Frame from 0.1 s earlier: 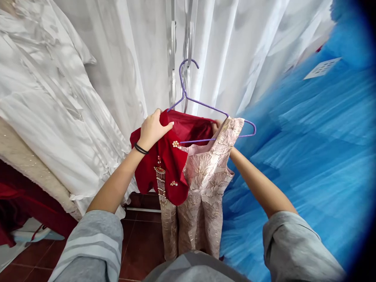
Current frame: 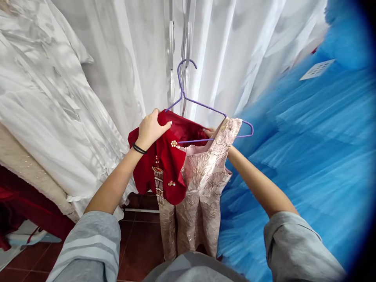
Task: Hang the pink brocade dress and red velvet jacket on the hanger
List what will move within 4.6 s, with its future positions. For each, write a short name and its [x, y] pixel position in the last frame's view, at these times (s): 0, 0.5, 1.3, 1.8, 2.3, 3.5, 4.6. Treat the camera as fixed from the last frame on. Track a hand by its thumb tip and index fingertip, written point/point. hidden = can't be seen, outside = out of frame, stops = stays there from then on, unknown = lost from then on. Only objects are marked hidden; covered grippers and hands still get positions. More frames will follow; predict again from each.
red velvet jacket: [163, 157] [168, 154] [172, 140] [172, 146] [180, 155] [181, 151] [181, 155]
pink brocade dress: [195, 196] [195, 196] [195, 185] [183, 222] stops
purple hanger: [185, 110] [184, 110] [182, 107] [182, 99] stops
left hand: [170, 123]/[161, 119] [169, 123]/[160, 117] [211, 125]/[209, 130] [197, 116]/[197, 123] [188, 142]/[187, 145] [175, 144]/[179, 139] [188, 128]/[182, 135]

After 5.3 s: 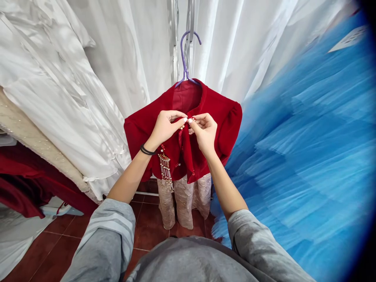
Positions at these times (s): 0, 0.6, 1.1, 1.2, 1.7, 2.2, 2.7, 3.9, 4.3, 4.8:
left hand: [188, 119]/[188, 119] [185, 119]/[186, 112] [184, 124]/[187, 115] [184, 124]/[186, 116] [181, 126]/[175, 122] [182, 125]/[173, 120] [185, 124]/[183, 117] [184, 125]/[185, 123] stops
right hand: [188, 118]/[194, 120] [188, 119]/[193, 120] [187, 119]/[191, 121] [187, 120]/[189, 121] [187, 119]/[184, 126] [188, 118]/[183, 122] [186, 125]/[188, 129] [188, 121]/[186, 122] stops

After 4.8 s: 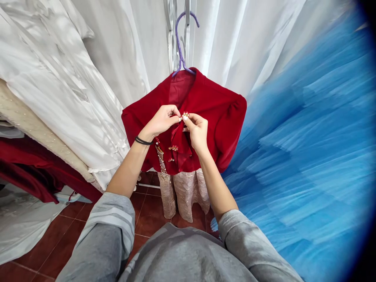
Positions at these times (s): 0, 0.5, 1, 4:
red velvet jacket: [182, 127] [181, 127] [182, 127] [183, 216]
purple hanger: [182, 69] [182, 69] [182, 69] [179, 81]
left hand: [179, 120]/[180, 119] [182, 121]/[182, 120] [179, 121]/[182, 122] [125, 106]/[121, 93]
right hand: [183, 115]/[182, 117] [186, 117]/[183, 119] [184, 119]/[182, 119] [240, 133]/[242, 125]

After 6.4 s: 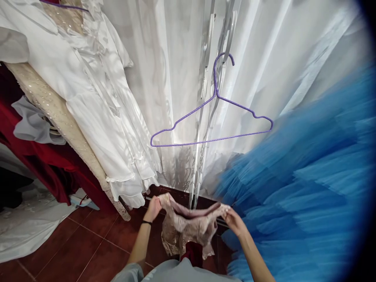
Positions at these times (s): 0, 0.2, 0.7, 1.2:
pink brocade dress: [189, 229] [187, 199] [196, 194] [217, 187]
left hand: [163, 198]/[165, 200] [148, 165]/[148, 159] [168, 131]/[164, 130] [167, 125]/[164, 120]
right hand: [224, 212]/[224, 209] [231, 176]/[228, 168] [259, 158]/[253, 154] unknown

